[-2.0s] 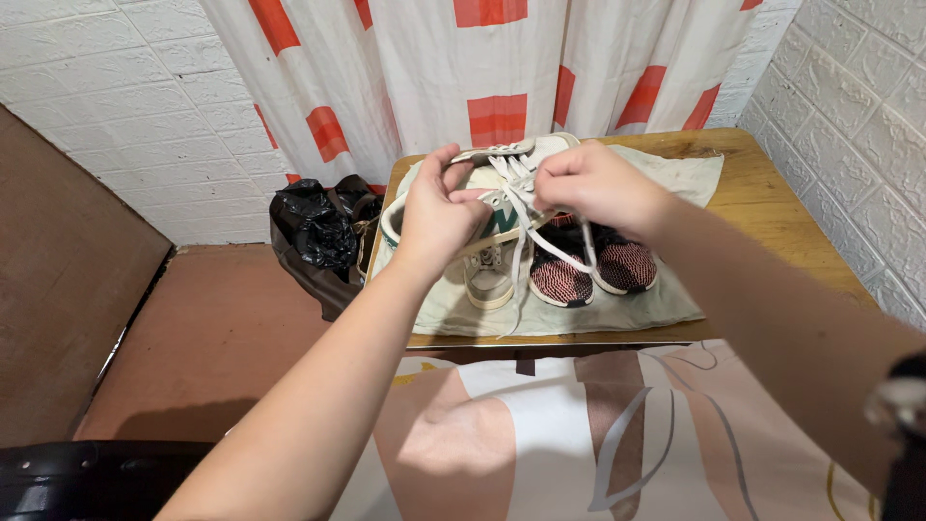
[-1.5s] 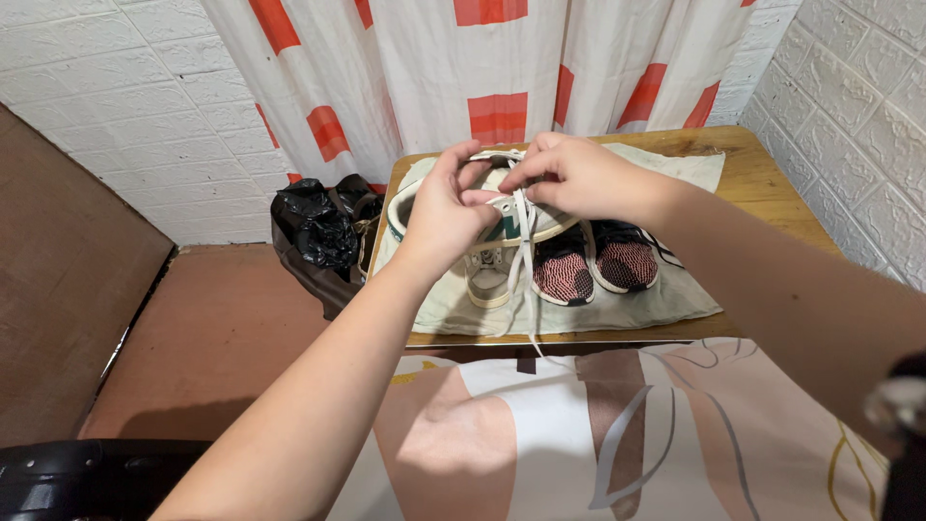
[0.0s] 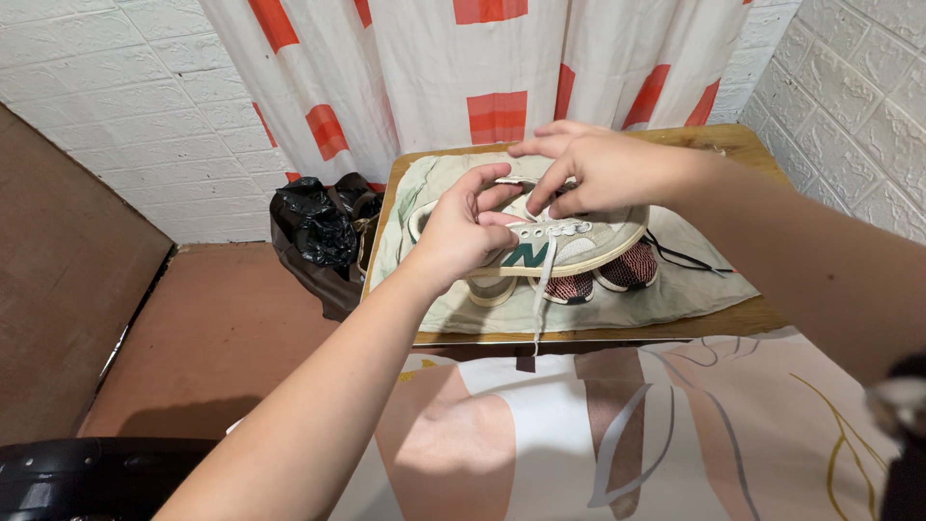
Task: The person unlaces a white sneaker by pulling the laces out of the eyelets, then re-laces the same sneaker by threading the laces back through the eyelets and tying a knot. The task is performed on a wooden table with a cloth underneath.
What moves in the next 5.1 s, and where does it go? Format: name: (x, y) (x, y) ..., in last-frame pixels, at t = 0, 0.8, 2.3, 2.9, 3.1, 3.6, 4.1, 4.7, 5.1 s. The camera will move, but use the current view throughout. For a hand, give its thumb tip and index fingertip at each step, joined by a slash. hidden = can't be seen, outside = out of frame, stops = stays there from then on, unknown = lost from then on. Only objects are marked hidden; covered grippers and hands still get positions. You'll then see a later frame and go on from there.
white shoelace: (547, 232) (546, 194) (543, 202) (521, 186) (525, 194) (535, 181) (539, 173) (530, 210) (532, 211)
left hand: (512, 237)/(511, 169) (506, 232)/(506, 166) (503, 235)/(505, 171) (491, 223)/(489, 158) (496, 230)/(495, 164) (492, 228)/(492, 163) (489, 223)/(488, 161) (491, 236)/(492, 172) (493, 233)/(496, 172)
right hand: (560, 216)/(537, 216) (553, 160)/(555, 161) (554, 183)/(556, 181) (548, 205)/(523, 201) (545, 211)/(530, 214) (551, 166)/(555, 160) (577, 132)/(564, 115) (544, 221)/(527, 222) (534, 203)/(530, 203)

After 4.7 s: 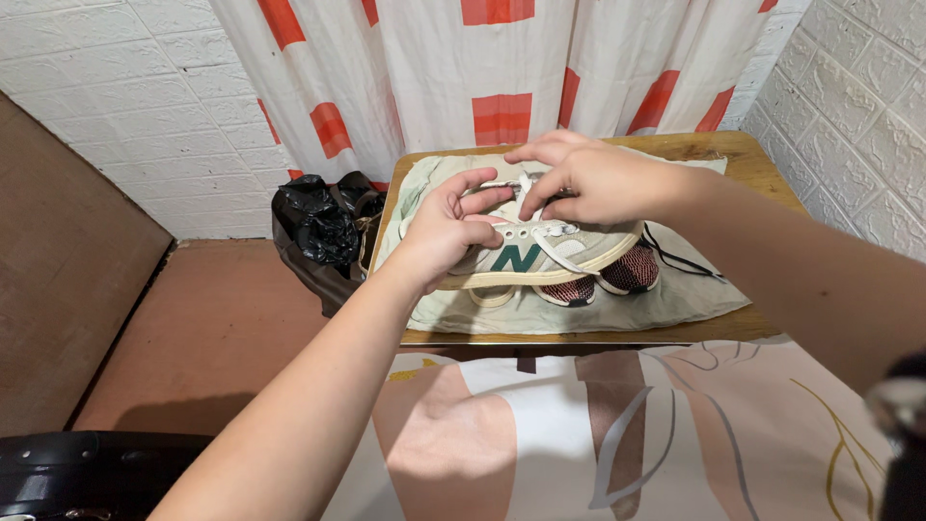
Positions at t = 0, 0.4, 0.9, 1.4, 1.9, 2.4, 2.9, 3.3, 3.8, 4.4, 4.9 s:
white sneaker with green N logo: (527, 240) (529, 239) (534, 243) (532, 245) (506, 226) (507, 230) (510, 234) (509, 229) (507, 232) (506, 229) (490, 220)
white shoelace: (534, 210) (536, 212) (548, 185) (571, 182) (514, 187) (515, 186) (523, 197) (526, 198) (522, 195) (523, 192) (510, 193)
left hand: (495, 235)/(497, 172) (496, 233)/(500, 172) (503, 240)/(508, 175) (498, 241)/(504, 178) (486, 224)/(476, 165) (490, 227)/(478, 166) (490, 233)/(480, 175) (489, 226)/(481, 168) (491, 230)/(481, 171) (491, 225)/(479, 167) (466, 219)/(448, 168)
right hand: (548, 222)/(530, 222) (538, 204)/(534, 203) (559, 148)/(556, 155) (598, 115)/(596, 112) (544, 210)/(544, 199) (540, 222)/(544, 221) (543, 236)/(547, 222) (548, 230)/(545, 225) (527, 233)/(543, 227) (523, 226)/(541, 223) (536, 212)/(539, 215)

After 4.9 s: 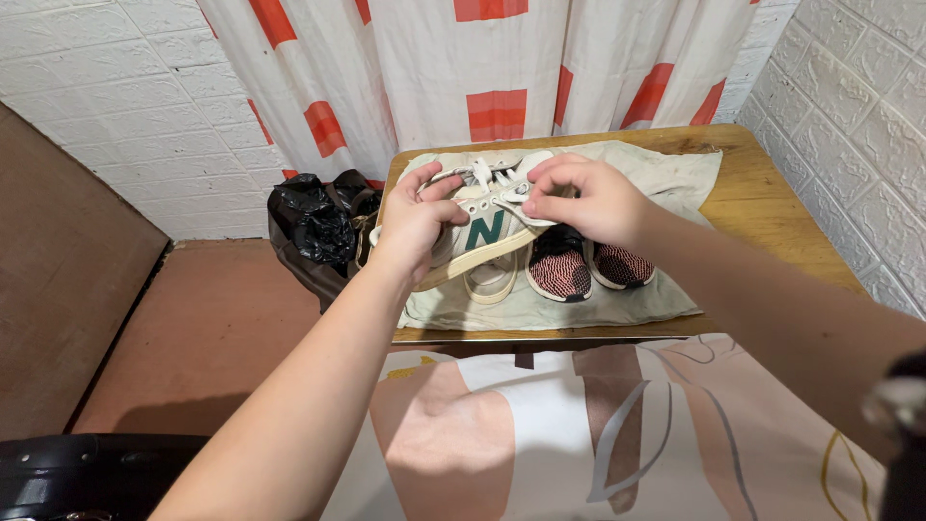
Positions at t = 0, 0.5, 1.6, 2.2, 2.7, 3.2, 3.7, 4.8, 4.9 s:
white sneaker with green N logo: (485, 216) (483, 200) (485, 200) (489, 203) (455, 185) (485, 202) (503, 213) stops
white shoelace: (503, 188) (500, 171) (500, 169) (499, 159) (508, 172) (518, 182) (531, 181) (526, 193) (527, 196)
left hand: (460, 215)/(441, 164) (462, 198)/(437, 148) (464, 196)/(444, 141) (470, 195)/(450, 139) (434, 187)/(405, 136) (470, 202)/(451, 137) (481, 213)/(471, 147) (482, 213)/(474, 148) (483, 215)/(478, 149)
right hand: (530, 207)/(533, 210) (517, 203)/(522, 202) (519, 194)/(540, 187) (516, 203)/(525, 194) (607, 181)/(622, 188) (533, 159)/(507, 138) (527, 145)/(533, 143) (523, 162)/(514, 154) (524, 166)/(517, 161)

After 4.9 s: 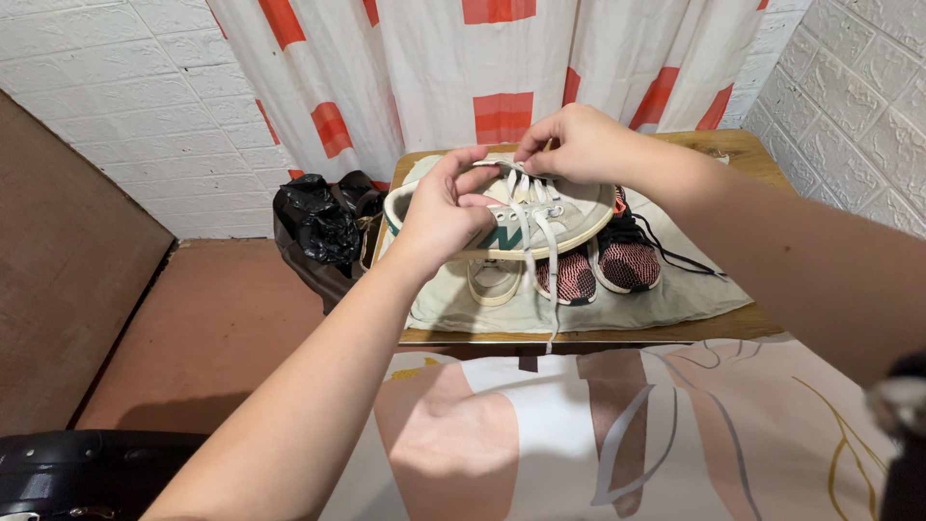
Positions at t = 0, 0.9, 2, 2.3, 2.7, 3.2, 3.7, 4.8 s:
white sneaker with green N logo: (509, 214) (515, 226) (521, 221) (519, 221) (524, 222) (527, 225) (529, 230) (526, 212)
white shoelace: (532, 198) (534, 212) (535, 193) (534, 198) (548, 195) (548, 211) (544, 211) (534, 180)
left hand: (488, 217)/(484, 151) (492, 225)/(493, 167) (491, 223)/(490, 162) (491, 221)/(491, 162) (494, 218)/(493, 155) (465, 177)/(484, 188) (483, 183)/(518, 194) (466, 167)/(499, 183)
right hand: (530, 169)/(523, 163) (536, 170)/(531, 166) (567, 154)/(555, 140) (536, 171)/(512, 156) (527, 169)/(519, 148) (523, 176)/(524, 164) (525, 186)/(519, 177) (600, 72)/(596, 72)

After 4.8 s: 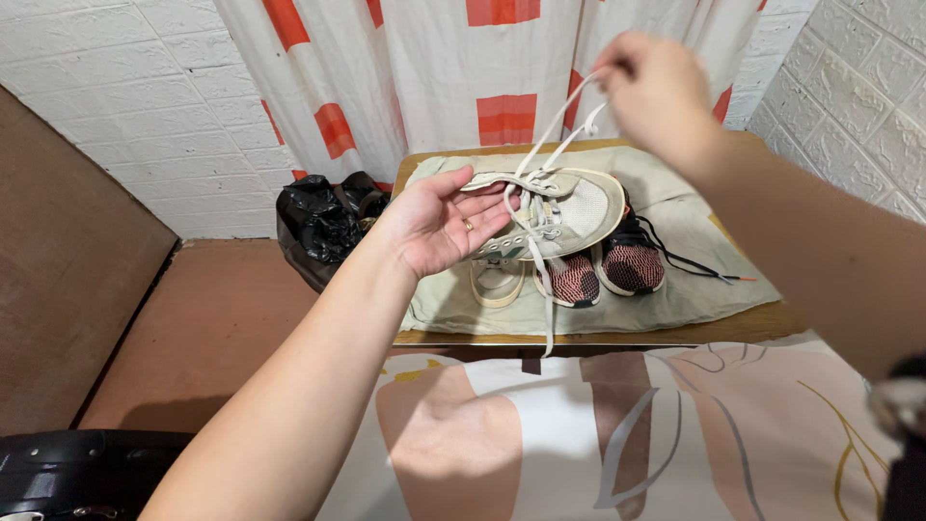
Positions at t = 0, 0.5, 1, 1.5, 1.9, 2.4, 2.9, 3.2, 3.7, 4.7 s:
white shoelace: (535, 181) (534, 208) (550, 188) (535, 213) (538, 213) (549, 210) (555, 207) (546, 194) (541, 159) (543, 209)
left hand: (468, 168)/(501, 184) (470, 164)/(501, 181) (469, 163)/(501, 181) (463, 159)/(499, 176) (467, 167)/(499, 177) (495, 172)/(510, 185) (491, 169)/(512, 181) (491, 162)/(515, 173) (497, 157)/(523, 169) (486, 154)/(512, 164)
right hand: (602, 73)/(598, 73) (533, 172)/(525, 165) (597, 100)/(597, 86) (537, 186)/(552, 169) (537, 174)/(545, 168) (542, 164)/(549, 157) (550, 162)/(552, 157) (542, 183)/(547, 179) (538, 170)/(553, 182) (525, 180)/(536, 185)

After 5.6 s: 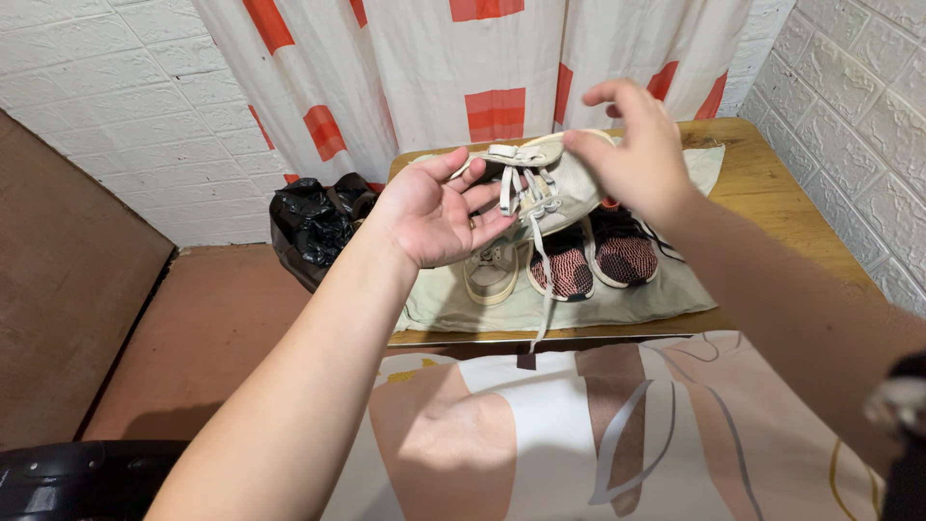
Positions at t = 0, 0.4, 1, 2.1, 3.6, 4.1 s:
white sneaker with green N logo: (524, 191) (530, 187) (521, 197) (506, 193) (493, 178) (485, 159)
white shoelace: (527, 194) (527, 188) (527, 195) (515, 203) (506, 173) (519, 176)
left hand: (462, 150)/(482, 165) (459, 149)/(474, 164) (471, 153)/(489, 171) (469, 147)/(498, 161) (444, 132)/(470, 147) (418, 127)/(443, 135)
right hand: (573, 140)/(591, 106) (632, 132)/(573, 174) (531, 170)/(554, 177) (509, 186)/(534, 188) (514, 181)/(522, 183) (590, 231)/(603, 235)

